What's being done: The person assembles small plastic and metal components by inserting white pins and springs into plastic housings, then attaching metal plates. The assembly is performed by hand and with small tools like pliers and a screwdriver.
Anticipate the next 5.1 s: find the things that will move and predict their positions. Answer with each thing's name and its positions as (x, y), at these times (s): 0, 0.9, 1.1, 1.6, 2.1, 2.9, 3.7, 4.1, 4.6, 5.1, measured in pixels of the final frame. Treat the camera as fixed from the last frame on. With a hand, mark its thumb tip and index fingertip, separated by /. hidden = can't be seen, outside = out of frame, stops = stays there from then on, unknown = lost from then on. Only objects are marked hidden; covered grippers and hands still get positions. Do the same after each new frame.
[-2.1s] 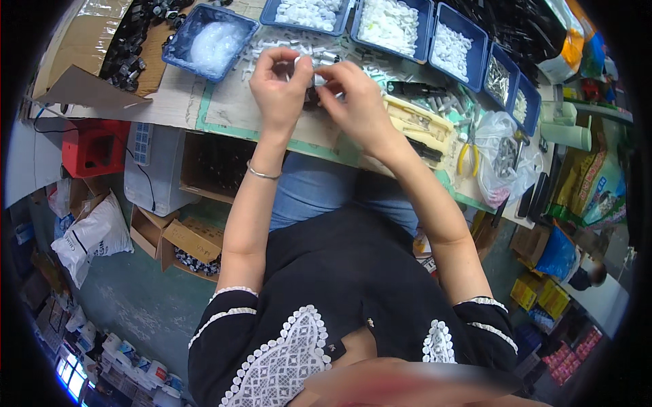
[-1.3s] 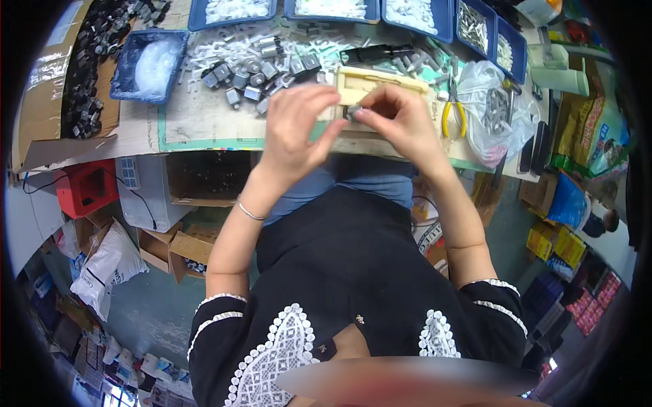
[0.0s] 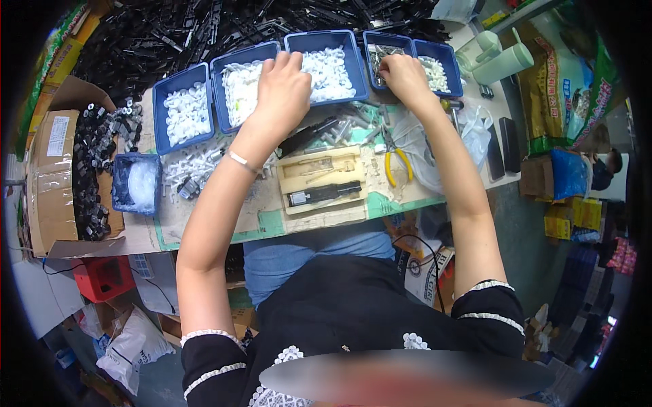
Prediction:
small white plastic gear: hidden hidden (346, 107) (326, 157) (323, 200) (313, 193) stops
small white plastic gear: hidden hidden hidden hidden hidden hidden hidden (270, 108) (311, 160) (317, 195)
thin metal pin: hidden (369, 92) (353, 109) (330, 156) hidden hidden hidden hidden hidden hidden
thin metal pin: hidden hidden hidden hidden hidden hidden hidden (392, 57) (318, 161) (321, 195)
left hand: (304, 87)/(302, 84) (330, 73)/(324, 69) (337, 108)/(339, 102) (318, 160)/(306, 141) (319, 220)/(316, 212) (318, 203)/(312, 201) (253, 91)/(249, 94) (271, 110)/(269, 109) (299, 157)/(306, 158) (314, 202)/(300, 183)
right hand: (384, 70)/(385, 69) (375, 90)/(376, 89) (354, 112)/(371, 113) (336, 157)/(351, 159) (334, 200)/(337, 194) (357, 119)/(366, 114) (393, 61)/(389, 59) (395, 58)/(392, 54) (325, 168)/(334, 162) (330, 200)/(323, 188)

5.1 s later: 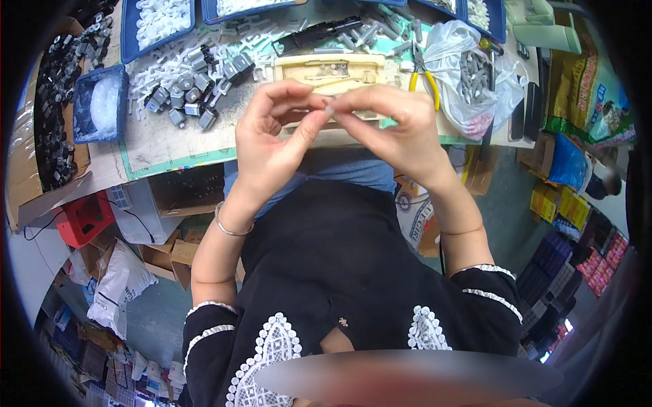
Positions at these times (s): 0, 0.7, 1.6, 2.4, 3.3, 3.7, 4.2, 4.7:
small white plastic gear: hidden hidden hidden outside (326, 123) (344, 106) (334, 106) (336, 106)
thin metal pin: hidden hidden hidden outside (327, 120) hidden hidden hidden
left hand: (322, 117)/(305, 90) (333, 148)/(331, 114) (226, 58)/(216, 51) (165, 1)/outside (311, 112)/(323, 113) (319, 127)/(318, 113) (321, 129)/(324, 110) (332, 136)/(339, 116)
right hand: (343, 116)/(338, 100) (339, 117)/(340, 108) outside (353, 2)/outside (341, 126)/(337, 115) (352, 116)/(357, 110) (348, 108)/(351, 105) (355, 107)/(346, 96)

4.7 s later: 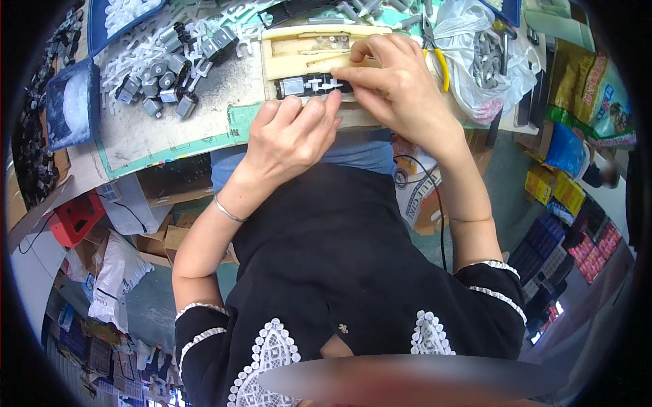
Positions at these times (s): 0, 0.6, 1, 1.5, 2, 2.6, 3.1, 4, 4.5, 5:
black plastic housing cover: (301, 8) (301, 8) (301, 8) (301, 8) (301, 8) (301, 8) (301, 8) (301, 8) (301, 8) (316, 14)
white plastic plunger rod: hidden hidden hidden (219, 64) (61, 138) (76, 109) (215, 82) (335, 83) (341, 79) (330, 86)
gray cylindrical sleeve: hidden hidden hidden outside outside outside (260, 67) (361, 83) (365, 79) (362, 84)
left hand: (330, 117)/(338, 95) (202, 81)/(206, 62) (201, 72)/(204, 53) (217, 73)/(213, 54) (59, 144)/(58, 136) (70, 117)/(66, 105) (193, 94)/(188, 74) (319, 109)/(327, 88) (323, 100)/(331, 81) (265, 14)/(264, 8)
right hand: (358, 86)/(347, 73) (426, 28)/(419, 13) (417, 29)/(413, 16) (395, 7)/outside (391, 7)/outside (378, 25)/outside (289, 100)/(280, 51) (372, 101)/(375, 82) (383, 90)/(385, 79) (391, 63)/(394, 37)

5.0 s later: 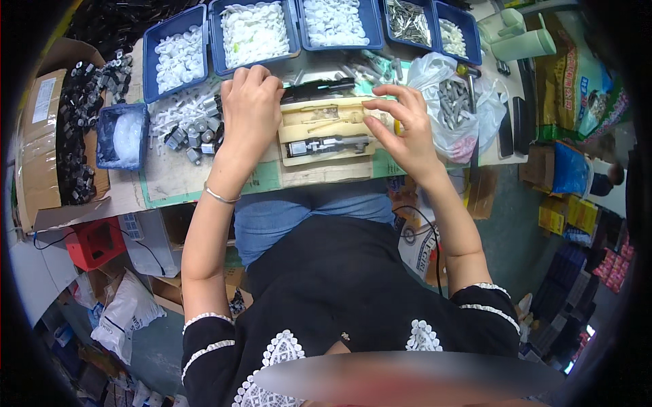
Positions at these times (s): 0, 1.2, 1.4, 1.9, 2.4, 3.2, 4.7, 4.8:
small mallet with yellow and black head: (472, 95) (477, 88) (491, 85) (426, 138) (392, 135) (324, 145) (470, 103) (470, 103)
black plastic housing half: (328, 147) hidden hidden hidden hidden hidden (318, 135) (316, 135)
black plastic housing cover: (314, 90) (334, 142) (337, 142) (342, 140) (341, 139) (315, 139) (323, 125) (319, 130)
left hand: (278, 91)/(277, 86) (321, 156)/(325, 137) (324, 155)/(327, 138) (327, 153)/(326, 136) (326, 150)/(322, 142) (332, 188)/(331, 184) (322, 138)/(324, 120) (317, 144)/(321, 119)
right hand: (369, 122)/(368, 101) (474, 89)/(480, 83) (484, 80)/(484, 83) (406, 141)/(402, 124) (380, 142)/(379, 126) (326, 153)/(318, 132) (410, 117)/(424, 116) (415, 122)/(416, 127)

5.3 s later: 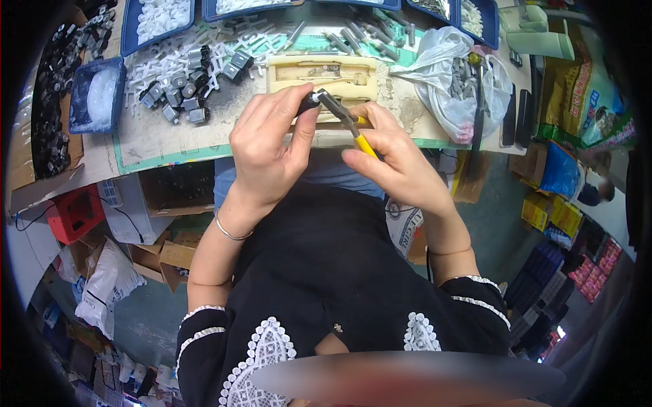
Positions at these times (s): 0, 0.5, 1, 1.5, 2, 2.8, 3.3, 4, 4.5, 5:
yellow-handled pliers: (354, 128) (408, 102) (407, 87) stops
black plastic housing half: (306, 104) (285, 189) hidden hidden hidden hidden hidden hidden hidden hidden
black plastic housing cover: (306, 102) (285, 187) hidden hidden hidden hidden hidden hidden hidden hidden
black plastic housing half: hidden hidden hidden hidden outside (308, 105) (321, 105) (323, 111) (320, 104) (326, 105)
small silver motor: hidden hidden hidden hidden hidden (231, 81) (290, 107) stops
left hand: (313, 110)/(311, 85) (280, 192)/(298, 185) (198, 174)/(198, 167) (206, 179)/(203, 170) (242, 82)/(245, 52) (240, 83)/(231, 65) (294, 121)/(299, 106) (287, 127)/(293, 119) (279, 124)/(295, 113) (310, 26)/(315, 16)
right hand: (346, 166)/(362, 161) (387, 121)/(395, 131) (416, 29)/(427, 25) outside outside (311, 128)/(311, 111) (334, 119)/(334, 107) (337, 125)/(336, 113) (336, 121)/(338, 110) outside

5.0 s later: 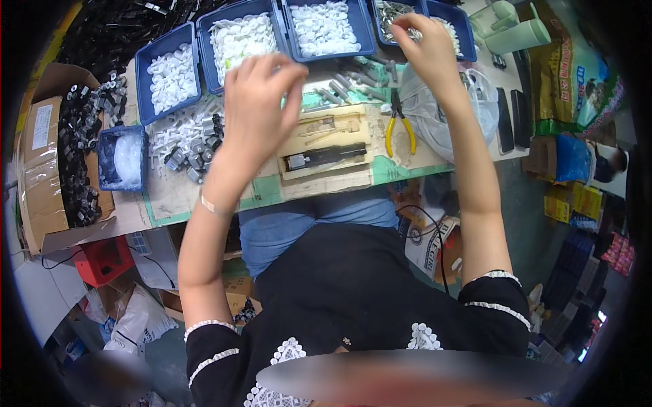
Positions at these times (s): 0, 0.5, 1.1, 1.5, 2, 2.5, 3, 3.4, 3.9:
small white plastic gear: hidden hidden hidden (332, 80) (322, 136) (314, 159) stops
thin metal pin: hidden hidden (364, 30) (343, 86) (330, 134) hidden hidden hidden hidden
left hand: (299, 86)/(302, 76) (319, 34)/(314, 28) (326, 18)/(320, 13) (315, 85)/(331, 75) (316, 143)/(311, 128) (307, 179)/(304, 166) (314, 168)/(310, 165) (264, 98)/(259, 90) (242, 57)/(237, 56)
right hand: (393, 29)/(396, 24) (385, 20)/(388, 21) (373, 28)/(378, 27) (350, 85)/(370, 89) (341, 135)/(343, 125) (325, 160)/(326, 151) (337, 116)/(344, 101) (395, 22)/(396, 23) (401, 20)/(410, 25)

